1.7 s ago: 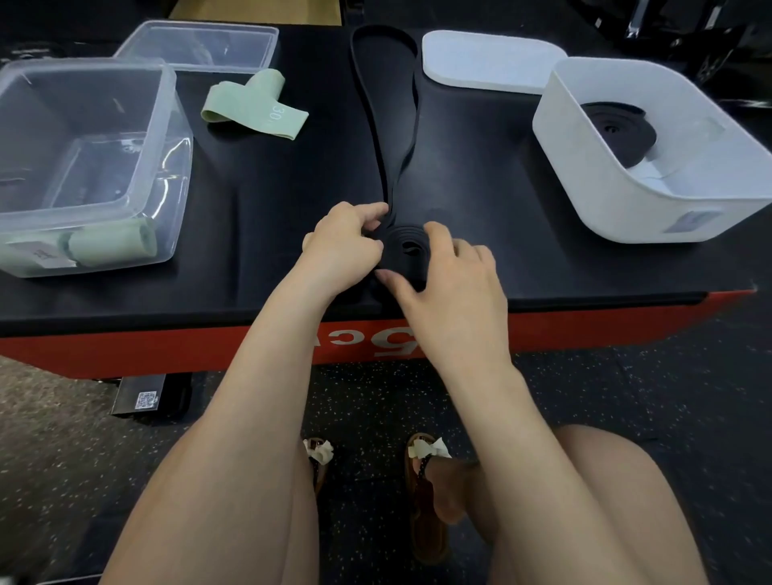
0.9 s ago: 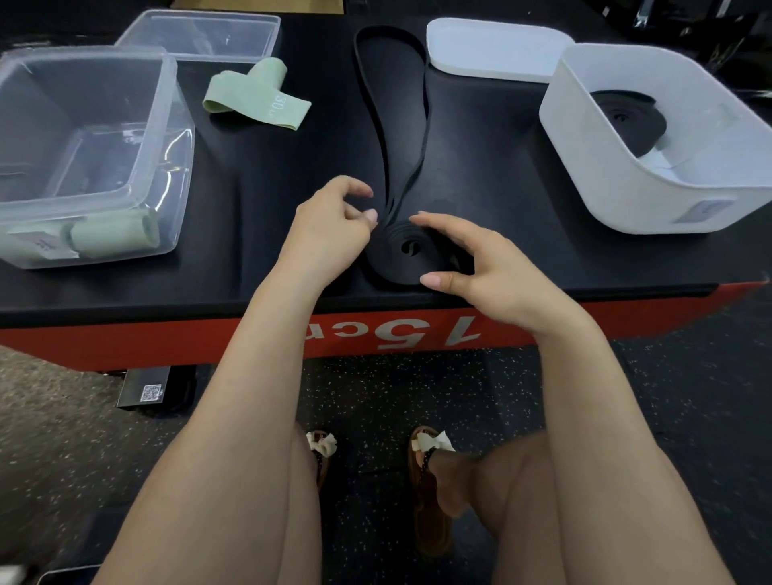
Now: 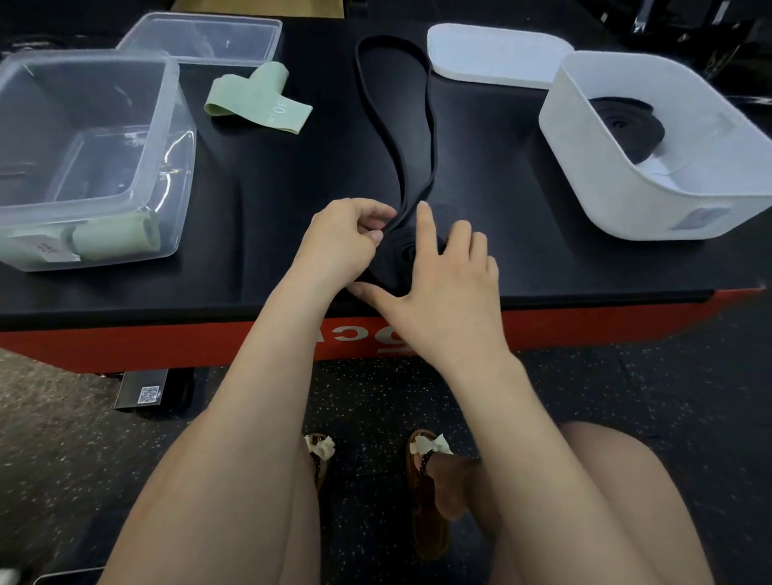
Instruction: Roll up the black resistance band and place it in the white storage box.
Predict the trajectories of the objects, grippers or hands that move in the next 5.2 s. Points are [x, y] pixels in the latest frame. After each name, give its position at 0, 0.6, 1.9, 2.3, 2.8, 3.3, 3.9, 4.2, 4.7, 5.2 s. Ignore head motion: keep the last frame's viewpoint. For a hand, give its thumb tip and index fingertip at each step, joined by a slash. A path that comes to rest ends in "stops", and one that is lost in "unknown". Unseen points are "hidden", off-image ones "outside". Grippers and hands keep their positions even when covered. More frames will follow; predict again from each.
left hand: [375, 228]/[397, 204] [376, 213]/[379, 219] [369, 224]/[396, 187] [378, 210]/[388, 192] [377, 216]/[392, 194] [373, 207]/[383, 185] [383, 216]/[393, 205] [379, 217]/[393, 183] [376, 201]/[382, 183] [370, 216]/[389, 199]
right hand: [352, 274]/[429, 193] [396, 282]/[401, 212] [377, 257]/[411, 230] [388, 275]/[398, 225] [366, 257]/[411, 223] [387, 278]/[392, 212] [393, 289]/[428, 214] [359, 261]/[416, 198] [389, 283]/[391, 201] [410, 294]/[392, 206]

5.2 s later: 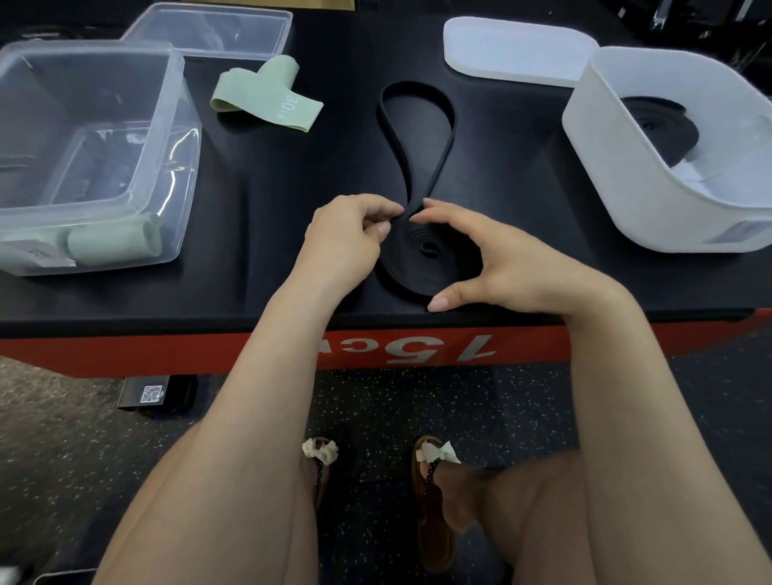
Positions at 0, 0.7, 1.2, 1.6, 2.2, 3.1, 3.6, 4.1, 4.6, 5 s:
left hand: [383, 221]/[403, 204] [372, 228]/[406, 187] [389, 212]/[405, 197] [388, 223]/[403, 204] [383, 222]/[408, 192] [396, 221]/[410, 195] [392, 213]/[402, 189] [394, 223]/[412, 206] [380, 227]/[414, 190] [378, 207]/[391, 188]
right hand: [425, 307]/[408, 212] [381, 264]/[434, 211] [410, 297]/[409, 211] [424, 303]/[435, 205] [389, 281]/[434, 200] [377, 289]/[437, 228] [398, 295]/[408, 217] [426, 311]/[424, 203] [389, 277]/[447, 221] [413, 304]/[414, 203]

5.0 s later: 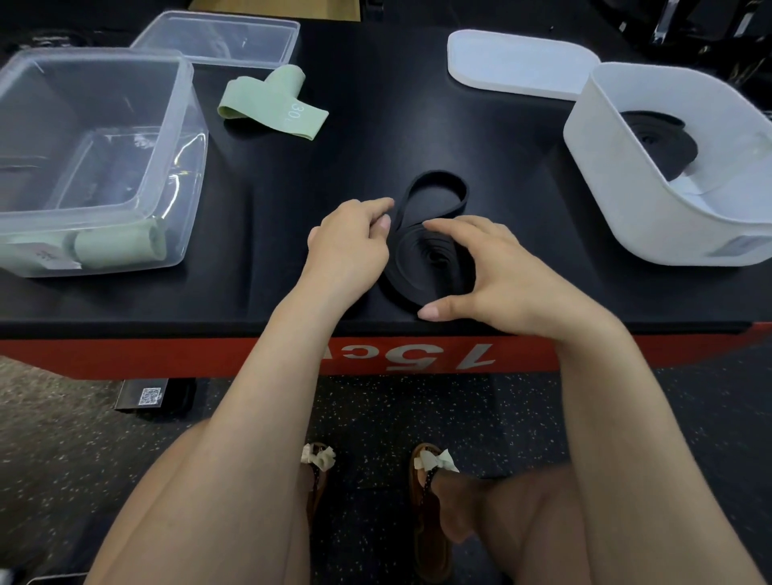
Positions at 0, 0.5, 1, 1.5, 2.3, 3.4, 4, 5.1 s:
black resistance band: [428, 259] [434, 262] [426, 257] [430, 257] [430, 256] [436, 260] [473, 243] [712, 172]
left hand: [382, 215]/[394, 197] [388, 226]/[406, 211] [379, 230]/[410, 198] [391, 224]/[401, 209] [416, 228]/[417, 198] [432, 257]/[407, 209] [443, 222]/[450, 188] [678, 161]/[692, 153]
right hand: [415, 312]/[418, 212] [430, 315]/[461, 225] [391, 290]/[448, 193] [421, 312]/[433, 206] [410, 306]/[437, 217] [426, 313]/[440, 205] [455, 299]/[482, 182] [722, 205]/[721, 181]

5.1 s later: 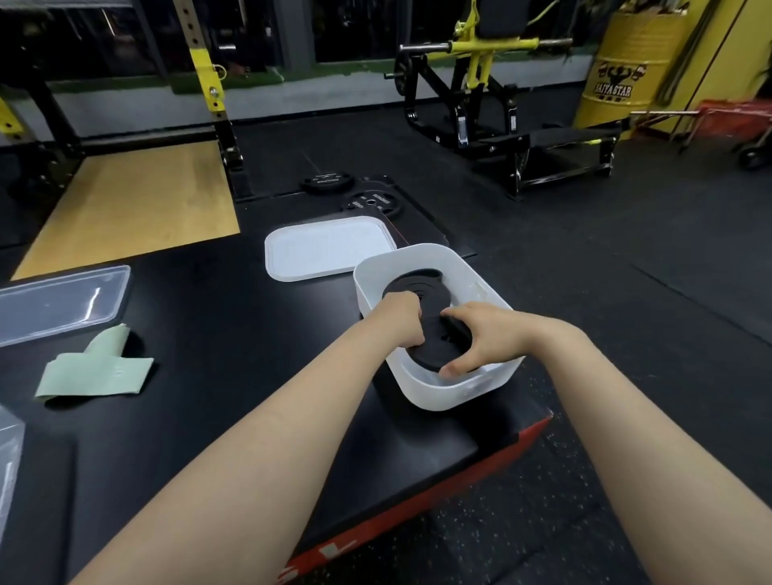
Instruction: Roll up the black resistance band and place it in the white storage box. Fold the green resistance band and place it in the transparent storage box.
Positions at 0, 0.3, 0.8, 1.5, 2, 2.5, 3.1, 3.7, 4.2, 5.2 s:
black resistance band: [439, 340] [438, 353] [441, 362] [441, 358] stops
green resistance band: [94, 370] [94, 370] [94, 370] [94, 370] [93, 368] [85, 358] [72, 327] [67, 390] [162, 478] [240, 434]
left hand: [418, 336]/[419, 334] [412, 339]/[413, 345] [412, 349]/[417, 340] [288, 354]/[293, 326] [101, 394]/[91, 379] [74, 375]/[80, 349] [27, 298]/[30, 285] outside [46, 336]/[38, 325] [190, 354]/[177, 335]
right hand: [441, 376]/[451, 340] [437, 388]/[437, 347] [431, 387]/[428, 335] [320, 334]/[326, 307] [152, 374]/[171, 367] [126, 359]/[115, 356] [80, 293]/[65, 288] [57, 281]/[46, 272] [125, 324]/[123, 321] [219, 332]/[225, 323]

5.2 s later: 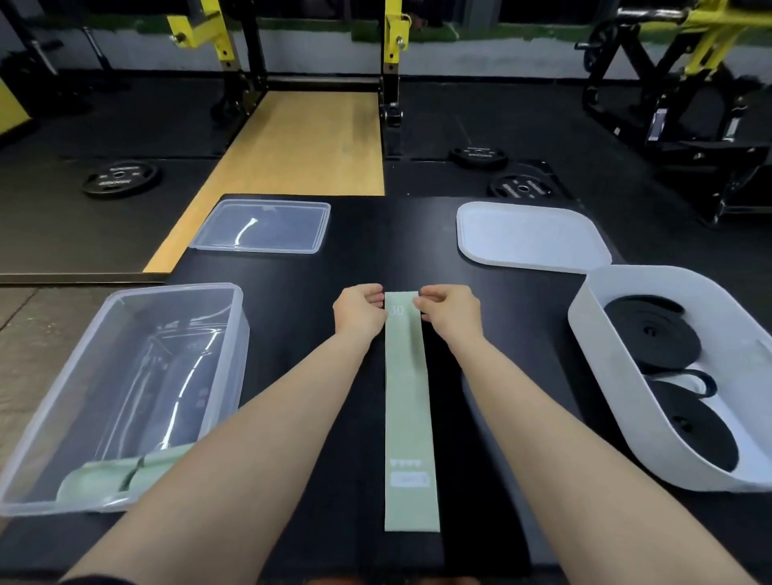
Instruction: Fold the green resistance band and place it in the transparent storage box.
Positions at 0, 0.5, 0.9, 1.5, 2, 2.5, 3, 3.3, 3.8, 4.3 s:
green resistance band: [408, 404] [407, 419] [410, 442] [415, 490] [413, 486] [412, 480] [412, 465] [412, 454] [411, 454] [419, 509]
left hand: [392, 313]/[379, 289] [375, 389]/[377, 364] [379, 437]/[384, 399] [402, 542]/[402, 538] [399, 520]/[401, 521] [404, 521]/[400, 522] [400, 494]/[401, 496] [407, 504]/[400, 490] [405, 497]/[401, 481] [408, 539]/[403, 534]
right hand: [419, 299]/[421, 289] [435, 389]/[433, 371] [436, 442]/[428, 412] [432, 536]/[429, 515] [437, 525]/[435, 534] [435, 518]/[431, 517] [430, 504]/[433, 502] [429, 485]/[428, 484] [427, 498]/[424, 485] [431, 545]/[425, 543]

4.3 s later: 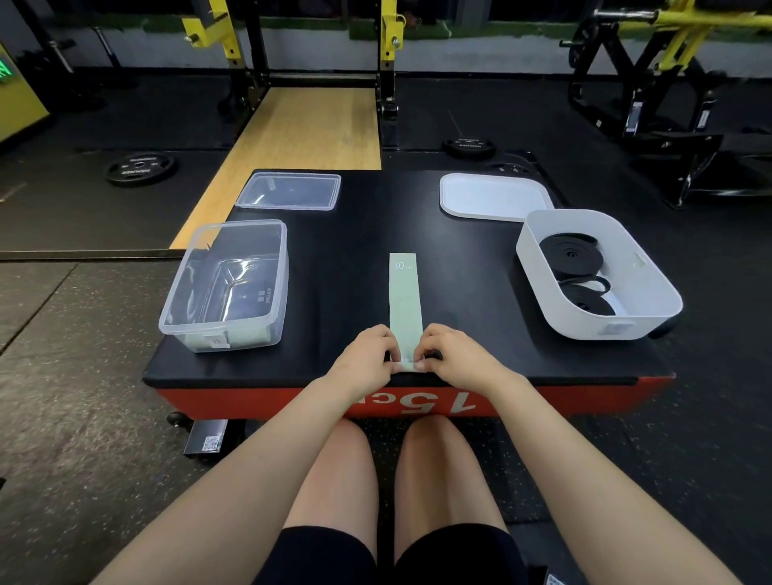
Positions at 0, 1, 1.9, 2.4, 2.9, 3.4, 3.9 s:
green resistance band: [405, 311] [405, 303] [404, 288] [402, 283] [403, 280] [404, 274] [403, 268]
left hand: [401, 361]/[398, 360] [404, 347]/[399, 341] [401, 320]/[395, 321] [404, 315]/[401, 301] [399, 306]/[399, 293] [396, 285]/[396, 286] [397, 276]/[397, 273]
right hand: [415, 362]/[412, 363] [414, 337]/[414, 339] [406, 322]/[411, 317] [409, 307]/[409, 307] [408, 304]/[408, 302] [403, 295]/[407, 290] [403, 281]/[408, 276]

